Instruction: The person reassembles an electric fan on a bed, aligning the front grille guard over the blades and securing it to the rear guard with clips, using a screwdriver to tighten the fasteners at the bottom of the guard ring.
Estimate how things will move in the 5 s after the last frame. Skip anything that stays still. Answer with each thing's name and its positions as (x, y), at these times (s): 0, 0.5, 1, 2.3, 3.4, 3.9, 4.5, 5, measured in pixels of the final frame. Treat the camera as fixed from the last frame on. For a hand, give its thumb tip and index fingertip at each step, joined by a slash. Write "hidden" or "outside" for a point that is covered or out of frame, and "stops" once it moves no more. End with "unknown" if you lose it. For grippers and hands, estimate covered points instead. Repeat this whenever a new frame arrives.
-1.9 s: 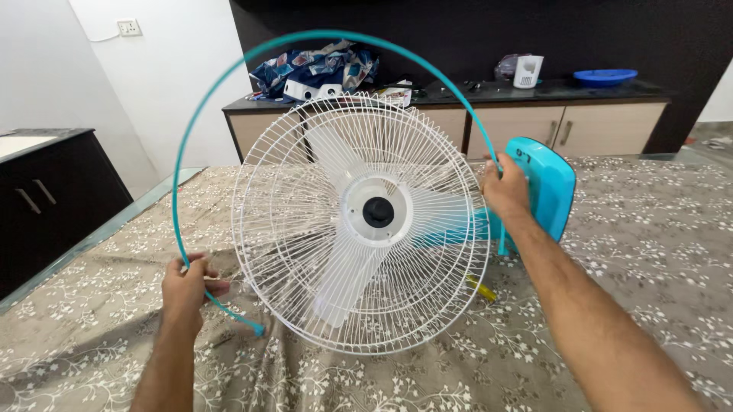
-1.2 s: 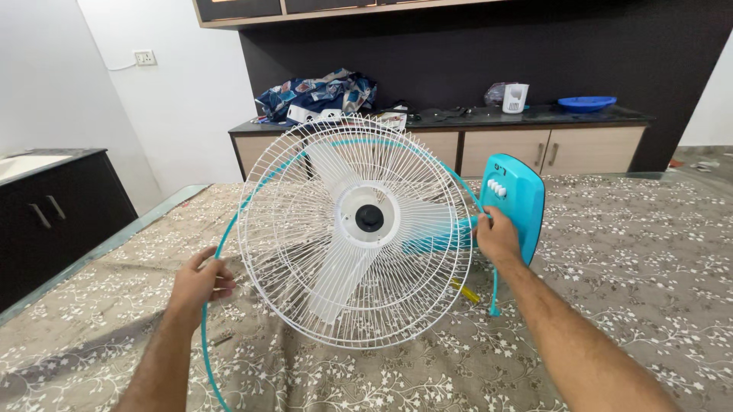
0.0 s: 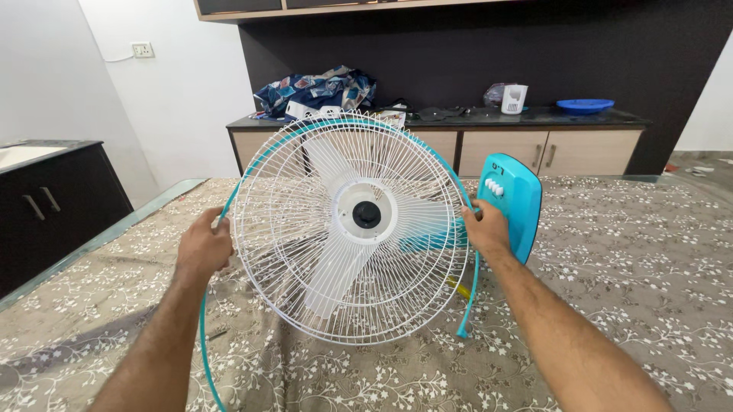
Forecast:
teal plastic guard ring: (341, 120) (343, 139) (344, 138) (348, 120) (355, 164) (360, 169) stops
white wire front fan grille: (360, 221) (360, 221) (360, 221) (360, 221) (358, 218) (355, 211) (128, 185) (175, 259)
left hand: (226, 224)/(221, 213) (228, 218)/(224, 219) (222, 207)/(224, 189) (232, 201)/(236, 194) (263, 221)/(248, 229) (239, 217)/(240, 230) (59, 290)/(80, 284) (112, 299)/(113, 318)
right hand: (463, 208)/(468, 205) (462, 206)/(466, 211) (463, 205)/(467, 204) (460, 210)/(463, 213) (462, 206)/(465, 215) (474, 210)/(469, 221) stops

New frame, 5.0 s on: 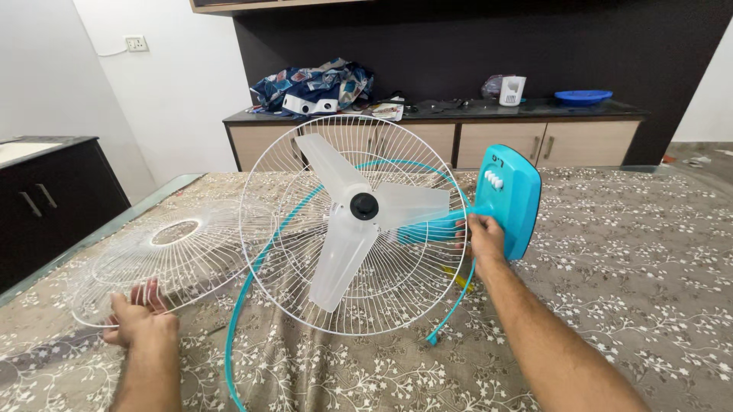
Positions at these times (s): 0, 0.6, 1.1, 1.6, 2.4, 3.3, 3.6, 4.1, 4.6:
teal plastic guard ring: (361, 165) (375, 183) (361, 143) (353, 139) (343, 106) (345, 115) stops
white wire front fan grille: (174, 254) (211, 243) stops
left hand: (111, 295)/(113, 314) (250, 280)/(235, 299) (281, 273)/(279, 261) (243, 224)/(245, 221) (231, 191)/(226, 189) (233, 184)/(232, 185) (235, 188)/(232, 190) (241, 189)/(236, 195) (241, 187)/(238, 188)
right hand: (470, 212)/(467, 216) (478, 213)/(475, 218) (475, 215)/(476, 211) (471, 197)/(473, 196) (456, 184)/(461, 190) (454, 178)/(455, 176) (451, 180)/(453, 180) stops

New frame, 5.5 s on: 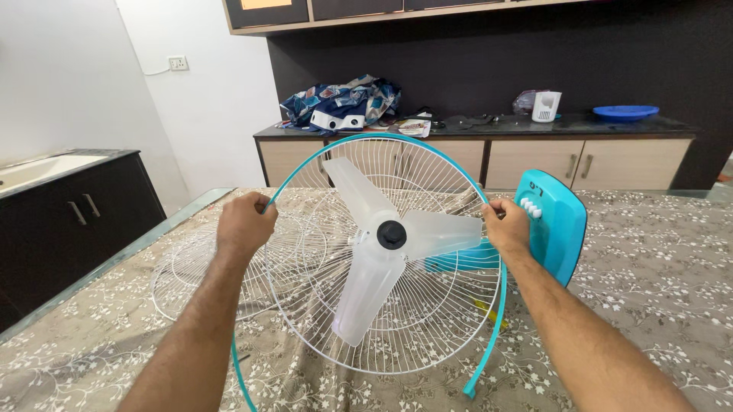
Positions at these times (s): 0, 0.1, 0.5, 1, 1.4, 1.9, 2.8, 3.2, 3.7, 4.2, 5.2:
left hand: (273, 206)/(269, 207) (275, 204)/(270, 205) (283, 190)/(278, 185) (287, 187)/(285, 170) (287, 180)/(285, 178) (287, 181)/(284, 182) (276, 207)/(271, 210) (263, 237)/(262, 248) (267, 225)/(259, 242) (270, 228)/(266, 239) (261, 222)/(265, 203)

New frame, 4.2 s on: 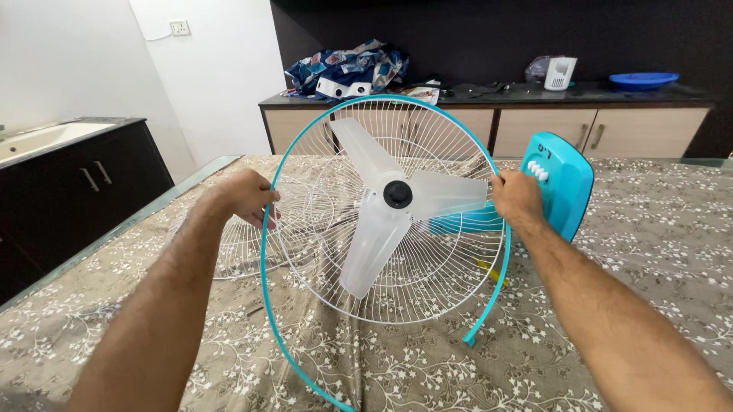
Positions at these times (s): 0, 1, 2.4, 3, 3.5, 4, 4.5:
left hand: (278, 194)/(274, 205) (269, 188)/(272, 170) (299, 140)/(297, 137) (295, 147)/(292, 144) (279, 179)/(275, 176) (275, 225)/(265, 234) (265, 223)/(265, 224)
right hand: (491, 176)/(495, 181) (490, 179)/(493, 180) (475, 152)/(479, 152) (474, 156)/(477, 155) (477, 156)/(480, 156) stops

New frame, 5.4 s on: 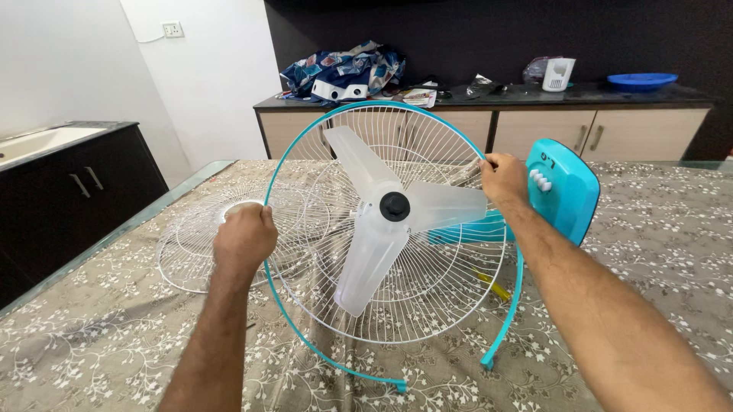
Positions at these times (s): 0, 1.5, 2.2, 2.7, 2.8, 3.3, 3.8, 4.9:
left hand: (266, 209)/(261, 218) (269, 204)/(267, 204) (267, 230)/(261, 217) (277, 251)/(264, 233) (281, 255)/(267, 240) (294, 270)/(275, 257) (310, 283)/(304, 285) (326, 277)/(335, 288)
right hand: (481, 160)/(483, 159) (482, 165)/(476, 158) (488, 178)/(494, 179) (506, 214)/(512, 205) (507, 223)/(512, 217) (494, 236)/(503, 244) (494, 247)/(508, 239) (462, 266)/(453, 261)

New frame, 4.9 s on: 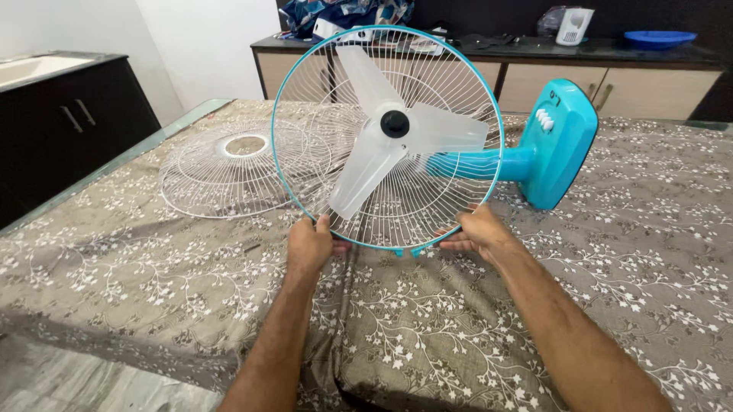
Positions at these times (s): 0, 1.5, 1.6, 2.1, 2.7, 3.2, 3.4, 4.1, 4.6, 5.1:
teal plastic guard ring: (387, 26) (389, 26) (389, 27) (388, 52) (390, 35) (390, 28) stops
left hand: (325, 218)/(333, 230) (386, 235)/(394, 248) (386, 234)/(394, 248) (387, 234)/(395, 252) (389, 229)/(390, 253) (402, 234)/(413, 244) (406, 234)/(413, 240) (405, 235)/(408, 242) (403, 233)/(408, 246) (241, 255)/(235, 252)
right hand: (457, 214)/(449, 210) (420, 234)/(406, 253) (417, 239)/(407, 256) (410, 251)/(410, 267) (397, 247)/(413, 260) (396, 243)/(415, 253) (395, 248)/(418, 247) (397, 253)/(416, 250) (391, 250)/(417, 255) (394, 247)/(420, 266)

